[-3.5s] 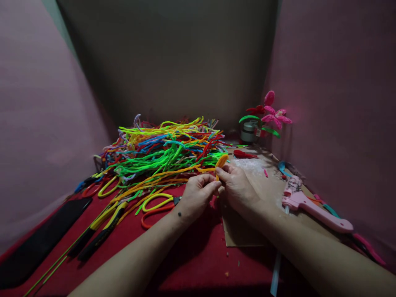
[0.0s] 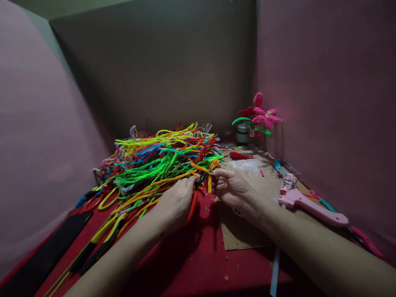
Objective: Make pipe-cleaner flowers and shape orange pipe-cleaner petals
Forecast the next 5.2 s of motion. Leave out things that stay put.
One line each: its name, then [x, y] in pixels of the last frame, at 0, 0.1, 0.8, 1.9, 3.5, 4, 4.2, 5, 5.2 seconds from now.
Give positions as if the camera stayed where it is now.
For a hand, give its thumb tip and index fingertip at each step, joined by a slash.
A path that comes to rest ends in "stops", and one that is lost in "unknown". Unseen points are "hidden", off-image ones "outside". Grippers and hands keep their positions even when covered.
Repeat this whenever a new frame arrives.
orange pipe-cleaner petal: [214, 165] [214, 166] [211, 170] [199, 178] hidden hidden hidden [207, 170] [206, 169]
scissors with red and yellow handles: [195, 192] [196, 192] [194, 197] [186, 208] stops
left hand: [192, 194]/[201, 180] [194, 192]/[203, 180] [189, 196]/[194, 190] [196, 191]/[198, 182] unknown
right hand: [213, 175]/[215, 173] [212, 176]/[214, 174] [209, 181]/[210, 180] [203, 188]/[203, 190] unknown

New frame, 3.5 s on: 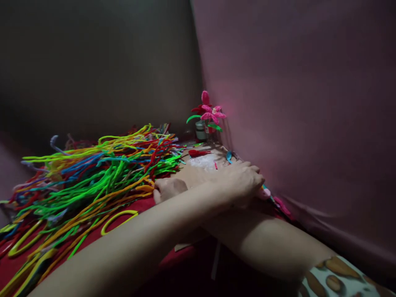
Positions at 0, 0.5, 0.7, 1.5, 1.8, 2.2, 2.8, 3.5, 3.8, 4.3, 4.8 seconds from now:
orange pipe-cleaner petal: hidden hidden hidden [156, 177] [155, 176] [149, 182] [145, 178] [148, 176] [176, 157] [198, 165] [198, 165]

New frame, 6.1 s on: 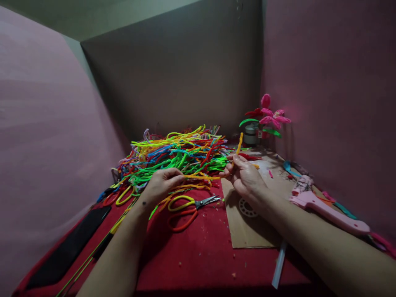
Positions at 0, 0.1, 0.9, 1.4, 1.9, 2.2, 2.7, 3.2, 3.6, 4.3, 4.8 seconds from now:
long orange pipe cleaner: [210, 178] [208, 179] [199, 176] [200, 179] [201, 176] [200, 179] [189, 173] [189, 169] stops
left hand: [186, 178]/[185, 182] [183, 174]/[180, 178] [193, 169]/[197, 164] [195, 170]/[197, 172] [193, 168]/[195, 165] [190, 166]/[192, 167] [175, 160]/[177, 162] [209, 183]/[211, 181] [205, 178]/[206, 184] stops
right hand: [232, 156]/[232, 157] [229, 158]/[229, 160] [204, 191]/[208, 200] [203, 193]/[209, 205] [204, 191]/[212, 205] [203, 185]/[204, 196] [204, 183]/[213, 193] [205, 182]/[211, 194] [208, 184]/[204, 196] [207, 187]/[208, 196] [208, 185]/[206, 187]

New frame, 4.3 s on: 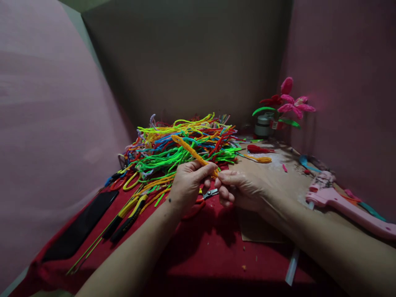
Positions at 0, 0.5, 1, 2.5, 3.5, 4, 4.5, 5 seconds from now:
long orange pipe cleaner: [196, 156] [197, 158] [198, 154] [198, 158] [202, 157] [205, 158] [201, 158] [206, 158]
left hand: [216, 165]/[216, 172] [214, 166]/[214, 171] [219, 170]/[218, 176] [220, 173]/[212, 186] [218, 169]/[214, 175] [218, 170]/[215, 177] [217, 167]/[213, 174] [221, 172]/[218, 177]
right hand: [217, 176]/[218, 186] [218, 175]/[216, 177] [216, 186]/[220, 182] [217, 183]/[218, 196] [216, 185]/[223, 191] [216, 185]/[219, 188] stops

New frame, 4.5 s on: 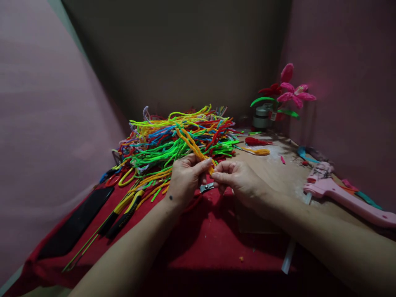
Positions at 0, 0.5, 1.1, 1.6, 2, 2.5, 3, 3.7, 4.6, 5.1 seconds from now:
long orange pipe cleaner: [196, 151] [202, 151] [204, 157] [215, 150] [221, 146] [224, 144] [222, 145] [208, 159] [210, 166] [210, 170]
left hand: [213, 160]/[209, 168] [217, 166]/[214, 171] [215, 165]/[209, 169] [216, 161]/[215, 166] [226, 173]/[223, 179] [225, 174]/[218, 173] [228, 173]/[217, 171] [214, 165]/[209, 171] [208, 170]/[214, 166] [209, 181]/[208, 187]
right hand: [210, 175]/[217, 180] [212, 177]/[217, 181] [214, 175]/[219, 183] [216, 164]/[215, 167] [220, 159]/[221, 163] [220, 156]/[222, 160] [220, 158]/[221, 163] [213, 172]/[221, 180] [217, 176]/[224, 181] [216, 182]/[215, 191]

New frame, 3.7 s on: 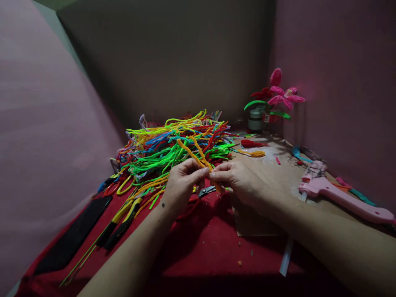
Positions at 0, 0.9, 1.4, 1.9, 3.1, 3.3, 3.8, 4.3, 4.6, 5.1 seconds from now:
long orange pipe cleaner: [203, 164] [205, 170] [206, 174] [200, 177] [206, 165] [207, 166] [207, 171] [206, 174] stops
left hand: [209, 169]/[205, 176] [204, 174]/[210, 171] [205, 186]/[205, 192] [204, 181]/[200, 187] [205, 175]/[202, 180] [205, 175]/[203, 178] [207, 180]/[202, 188] [206, 181]/[203, 189] [207, 181]/[203, 188] [208, 178]/[206, 186]
right hand: [209, 176]/[217, 184] [212, 181]/[219, 185] [213, 186]/[212, 195] [213, 185]/[210, 194] [209, 179]/[208, 186] [210, 178]/[211, 185] [213, 182]/[211, 187] [208, 179]/[206, 180] [209, 182]/[207, 186] [213, 183]/[209, 189]

